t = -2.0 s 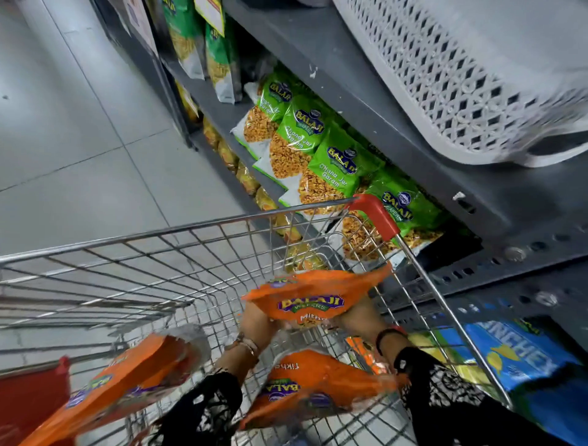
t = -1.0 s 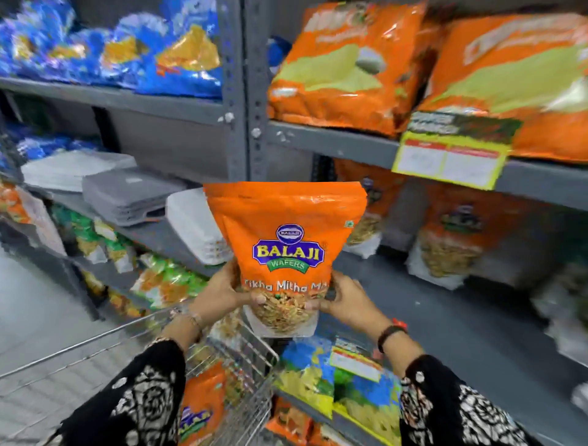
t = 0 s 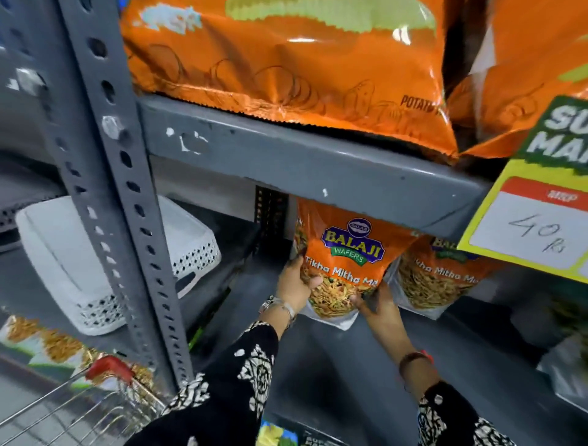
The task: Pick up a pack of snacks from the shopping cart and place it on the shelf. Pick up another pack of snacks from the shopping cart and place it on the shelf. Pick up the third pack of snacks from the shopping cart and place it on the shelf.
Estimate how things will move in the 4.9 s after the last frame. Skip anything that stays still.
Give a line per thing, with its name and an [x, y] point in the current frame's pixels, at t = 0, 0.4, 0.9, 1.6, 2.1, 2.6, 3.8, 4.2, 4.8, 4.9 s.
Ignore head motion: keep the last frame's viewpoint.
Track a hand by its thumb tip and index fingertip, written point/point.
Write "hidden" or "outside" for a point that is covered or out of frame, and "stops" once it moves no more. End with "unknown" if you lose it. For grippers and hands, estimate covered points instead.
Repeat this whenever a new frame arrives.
orange Balaji snack pack: hidden hidden outside outside outside outside [510, 320] [582, 360] stops
left hand: [320, 278]/[314, 256] [268, 363]/[262, 332] outside outside outside outside/[135, 432] [440, 351]/[424, 302] outside/[216, 418] outside outside
right hand: [350, 295]/[362, 272] [319, 370]/[317, 349] outside outside outside outside/[212, 404] [494, 352]/[534, 334] outside/[297, 422] outside outside

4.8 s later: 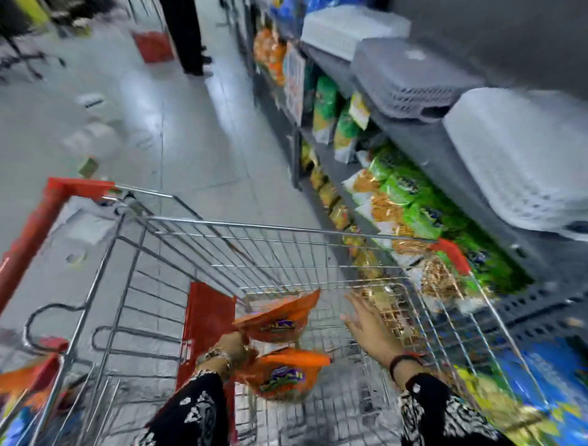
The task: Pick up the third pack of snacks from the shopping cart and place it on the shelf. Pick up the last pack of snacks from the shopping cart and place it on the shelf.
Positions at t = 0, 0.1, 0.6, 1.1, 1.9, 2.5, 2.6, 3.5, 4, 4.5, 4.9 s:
orange Balaji snack pack: [278, 317] [278, 317] [272, 293] [329, 272] hidden hidden hidden hidden hidden hidden hidden
orange Balaji snack pack: [283, 372] [283, 372] [283, 372] [283, 372] [283, 372] [283, 372] [283, 372] [283, 372] [273, 307] [277, 313] [328, 287]
left hand: [253, 347]/[246, 338] [259, 345]/[247, 334] [265, 323]/[250, 299] [319, 294]/[304, 272] outside outside outside [269, 376]/[263, 340] [266, 326]/[233, 291] [279, 354]/[262, 334] [327, 339]/[310, 305]
right hand: [341, 313]/[344, 288] [328, 316]/[330, 290] [285, 316]/[290, 296] [340, 304]/[345, 284] outside outside unknown

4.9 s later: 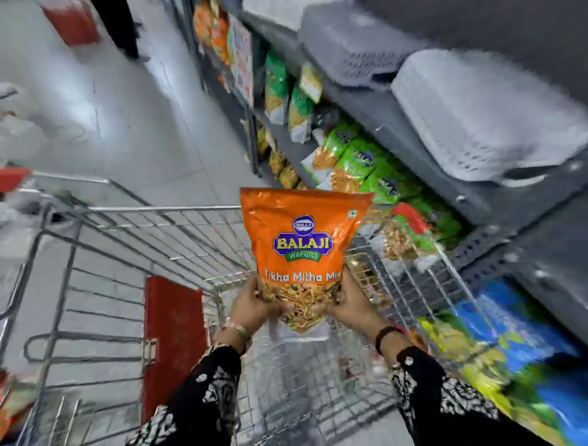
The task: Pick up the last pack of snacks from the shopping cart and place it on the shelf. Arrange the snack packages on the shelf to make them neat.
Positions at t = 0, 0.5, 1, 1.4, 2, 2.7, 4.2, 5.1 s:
orange Balaji snack pack: [301, 257] outside hidden outside outside stops
left hand: [305, 311]/[285, 279] outside unknown
right hand: [312, 307]/[332, 261] outside unknown

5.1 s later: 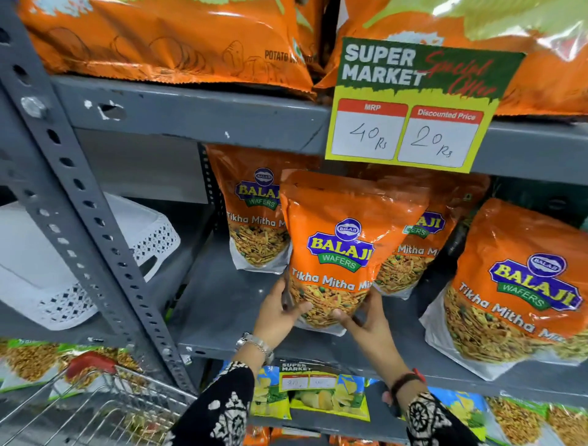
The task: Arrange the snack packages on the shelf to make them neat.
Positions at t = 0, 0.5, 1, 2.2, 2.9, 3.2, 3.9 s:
orange Balaji snack pack: [423, 230] [423, 230] [423, 230] [387, 227] stops
orange Balaji snack pack: [338, 250] [252, 238] [251, 238] [239, 241] stops
orange Balaji snack pack: [519, 290] [519, 290] [519, 290] [519, 290] [519, 290] [519, 290] [468, 285]
left hand: [314, 302]/[297, 269] [237, 294]/[220, 264] [235, 294]/[210, 261] [364, 257]/[346, 239] [361, 264]/[338, 236] [374, 282]/[356, 252] [458, 322]/[429, 282]
right hand: [333, 313]/[354, 279] [262, 303]/[284, 273] [264, 306]/[286, 270] [388, 260]/[409, 248] [381, 268]/[404, 250] [416, 310]/[422, 291] [487, 338]/[514, 314]

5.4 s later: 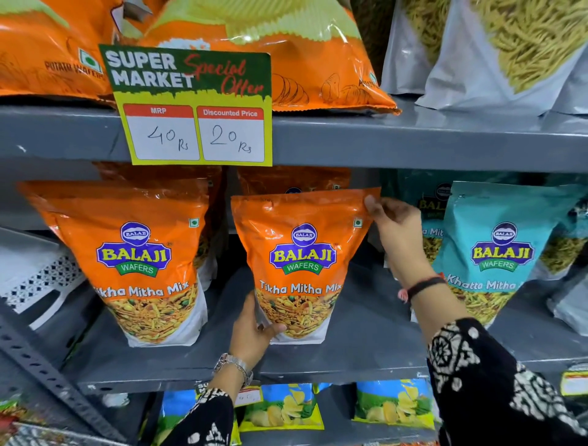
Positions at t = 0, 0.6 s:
right hand: [366, 196]/[361, 207] [365, 190]/[356, 196]

